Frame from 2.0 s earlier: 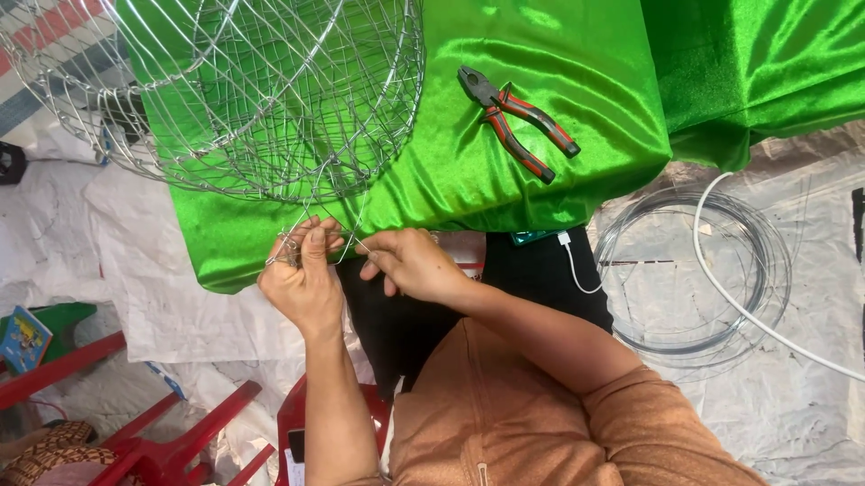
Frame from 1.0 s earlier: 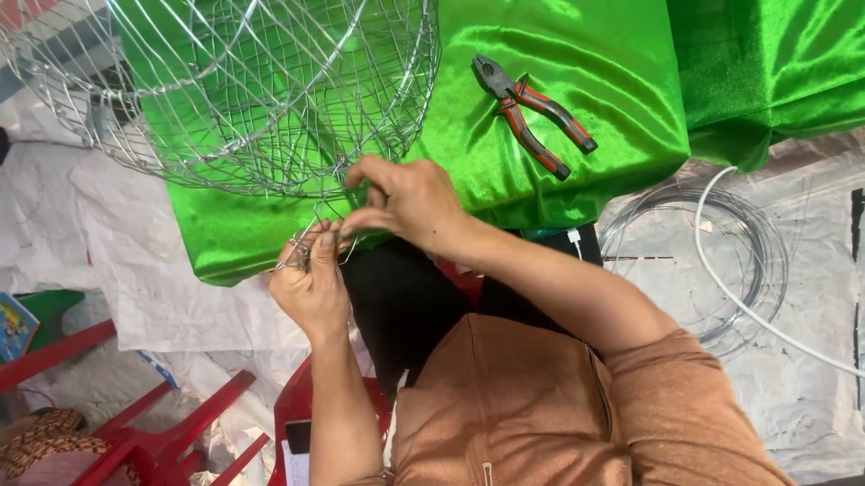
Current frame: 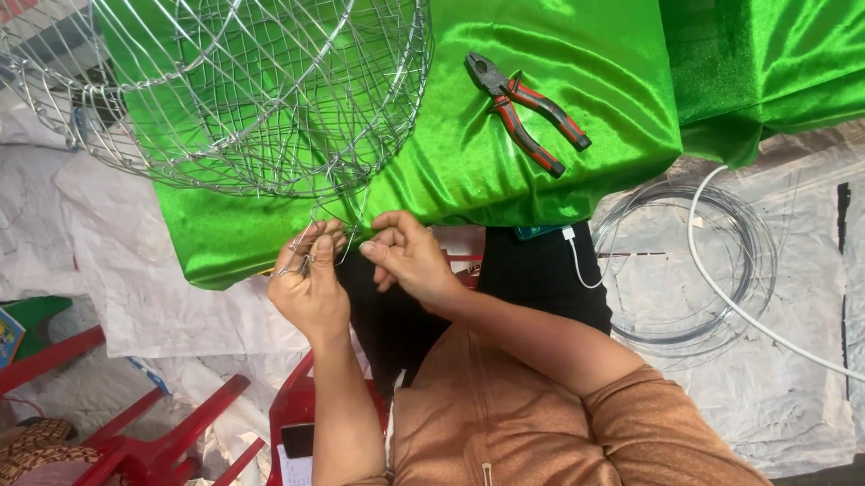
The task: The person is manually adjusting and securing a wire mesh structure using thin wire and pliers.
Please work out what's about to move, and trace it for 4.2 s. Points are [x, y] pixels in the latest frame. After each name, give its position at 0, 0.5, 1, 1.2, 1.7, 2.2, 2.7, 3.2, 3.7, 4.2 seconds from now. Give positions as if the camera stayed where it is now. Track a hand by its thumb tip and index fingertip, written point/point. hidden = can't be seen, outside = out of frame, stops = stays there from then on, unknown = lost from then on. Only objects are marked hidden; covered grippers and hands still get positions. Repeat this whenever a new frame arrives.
wire mesh basket frame: [253, 85] [247, 83] [248, 81] [250, 81] [252, 82] [254, 88] [257, 104] [270, 119] [274, 123] [284, 127]
thin piece of wire: [354, 229] [347, 238] [344, 239] [345, 240] [342, 235] [339, 243] [323, 218] [302, 206] [306, 204] [300, 196]
left hand: [325, 233]/[322, 226] [329, 235]/[315, 218] [335, 237]/[319, 217] [337, 238]/[323, 218] [331, 238]/[310, 213] [335, 269]/[330, 261] [270, 216]/[256, 195] [268, 200]/[262, 187] [274, 211]/[256, 188] [287, 212]/[287, 200]
right hand: [367, 245]/[374, 224] [354, 225]/[354, 236] [352, 220]/[359, 239] [349, 222]/[357, 237] [349, 228]/[341, 230] [358, 231]/[344, 221] [340, 228]/[344, 209] [314, 207]/[308, 197] [320, 195]/[320, 192] [304, 188]/[318, 175]

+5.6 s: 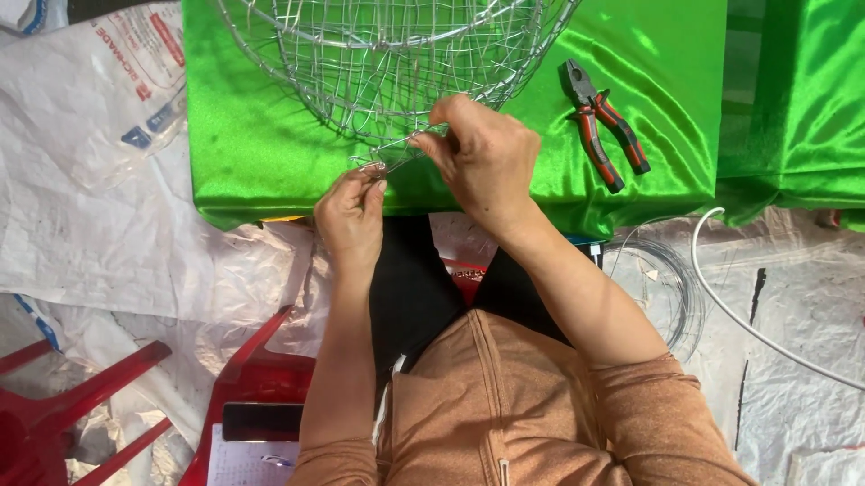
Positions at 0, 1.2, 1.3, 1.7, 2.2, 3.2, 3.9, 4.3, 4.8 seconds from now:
wire mesh basket frame: [392, 65] [434, 39] [435, 38] [438, 38] [464, 30] [447, 27] [428, 33] stops
thin piece of wire: [406, 146] [424, 181] [420, 181] [416, 181] [407, 193] [400, 193] [402, 184] [361, 149] [441, 254]
left hand: [377, 182]/[377, 175] [389, 177]/[388, 190] [391, 179]/[388, 190] [392, 182]/[392, 192] [406, 180]/[403, 182] [415, 195]/[397, 151] [393, 183]/[408, 176] [373, 177]/[392, 179] [416, 270]/[429, 256]
right hand: [409, 135]/[437, 121] [404, 224]/[403, 208] [386, 217]/[385, 200] [415, 201]/[406, 201] [408, 209]/[408, 201] [366, 203]/[361, 213] [397, 192]/[382, 192] [387, 270]/[374, 262] [464, 257]/[445, 224]

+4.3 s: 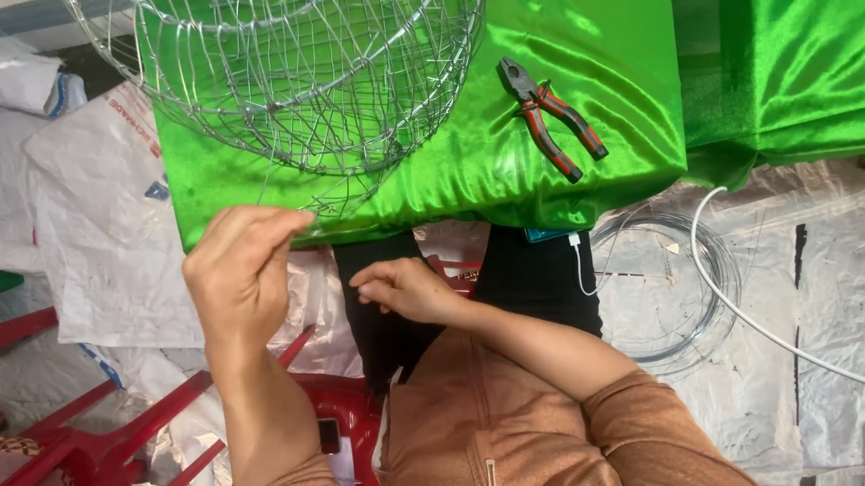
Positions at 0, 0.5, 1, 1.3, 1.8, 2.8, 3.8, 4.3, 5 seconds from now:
thin piece of wire: [277, 196] [379, 277] [410, 317] [415, 324] [423, 346] [419, 313] [422, 309] [419, 288] [385, 288]
left hand: [294, 218]/[314, 217] [358, 296]/[372, 279] [373, 343]/[369, 357] [387, 343]/[385, 349] [391, 354]/[400, 356] [356, 348]/[368, 341] [344, 354]/[342, 375] [351, 328]/[362, 325] [355, 301]/[361, 292]
right hand: [363, 290]/[351, 284] [398, 279]/[379, 249] [434, 311]/[414, 311] [447, 318]/[417, 322] [457, 338]/[436, 342] [489, 268]/[470, 271] [499, 262]/[504, 272] [492, 262]/[493, 270] [407, 288]/[396, 273]

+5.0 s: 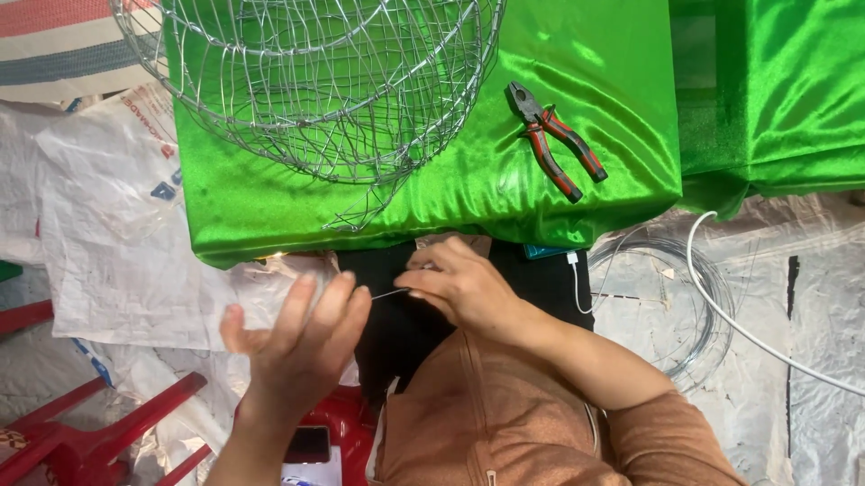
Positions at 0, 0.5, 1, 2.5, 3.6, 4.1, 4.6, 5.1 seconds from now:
wire mesh basket frame: [322, 82] [322, 82] [318, 75] [315, 76] [311, 71] stops
thin piece of wire: [385, 294] [268, 186] [488, 234] [474, 296] [380, 301] [420, 320] [510, 202] [562, 154]
left hand: [356, 305]/[363, 297] [320, 267]/[256, 252] [354, 229]/[351, 224] [362, 215]/[364, 207] [352, 209]/[347, 200] [355, 210]/[354, 206] [355, 212]/[354, 205] [377, 205]/[365, 190]
right hand: [407, 295]/[397, 280] [403, 213]/[400, 205] [387, 212]/[388, 210] [362, 215]/[363, 213] [345, 201]/[345, 197] [356, 209]/[354, 206] [390, 192]/[395, 185] [427, 194]/[435, 182]

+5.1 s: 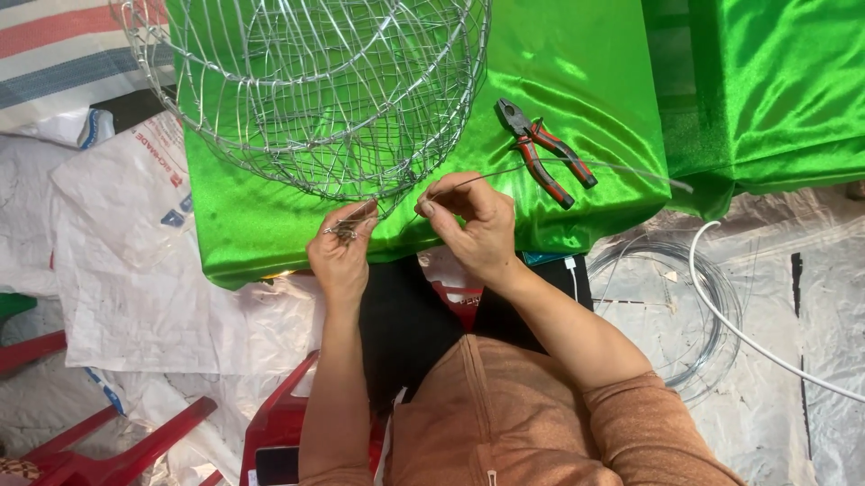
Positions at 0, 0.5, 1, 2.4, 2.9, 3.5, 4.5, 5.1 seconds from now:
thin piece of wire: [551, 161] [564, 155] [403, 218] [350, 215] [352, 213] hidden [343, 207] [547, 197]
left hand: [379, 218]/[367, 204] [374, 216]/[366, 204] [358, 232]/[351, 208] [361, 228]/[361, 226] [362, 228]/[362, 227] [358, 232]/[336, 205] [347, 218]/[342, 211] [390, 253]/[394, 240]
right hand: [426, 204]/[433, 192] [433, 207]/[440, 191] [386, 219]/[386, 210] [350, 205]/[369, 211] [354, 209]/[374, 213] [353, 205]/[372, 214] [349, 204]/[363, 212] [398, 246]/[399, 252]

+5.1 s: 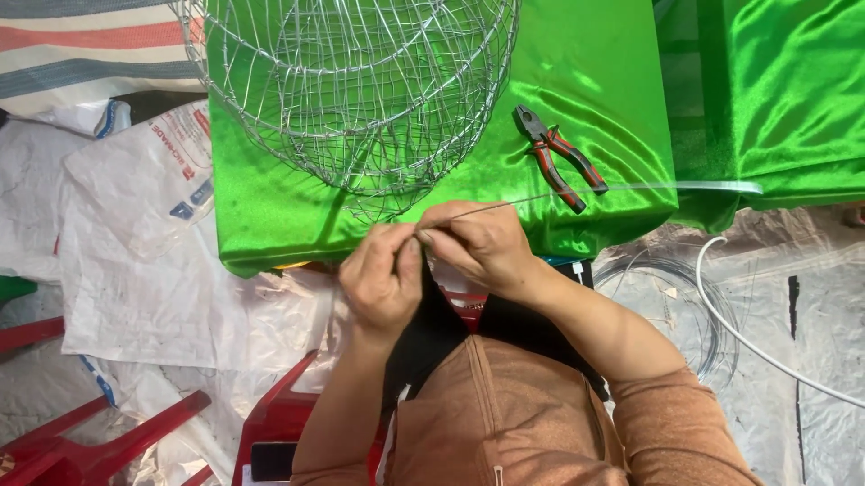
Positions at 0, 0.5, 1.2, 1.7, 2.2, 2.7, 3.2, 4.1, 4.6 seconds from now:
wire mesh basket frame: [349, 88] [349, 88] [349, 88] [349, 88] [349, 88] [349, 88] [360, 96] stops
thin piece of wire: [568, 193] [449, 268] [479, 328] [458, 332] [452, 357] [412, 316] [409, 230] [406, 219] [413, 232]
left hand: [413, 240]/[418, 229] [435, 262]/[444, 265] [474, 337]/[481, 345] [449, 338]/[477, 328] [446, 357]/[467, 362] [394, 308]/[402, 299] [372, 221]/[379, 212] [381, 232]/[387, 220] [382, 230]/[388, 219]
right hand: [422, 233]/[422, 239] [469, 274]/[459, 265] [483, 326]/[481, 341] [471, 341]/[462, 350] [458, 358]/[447, 343] [450, 305]/[433, 311] [422, 239]/[409, 229] [427, 226]/[409, 219] [434, 229]/[417, 227]

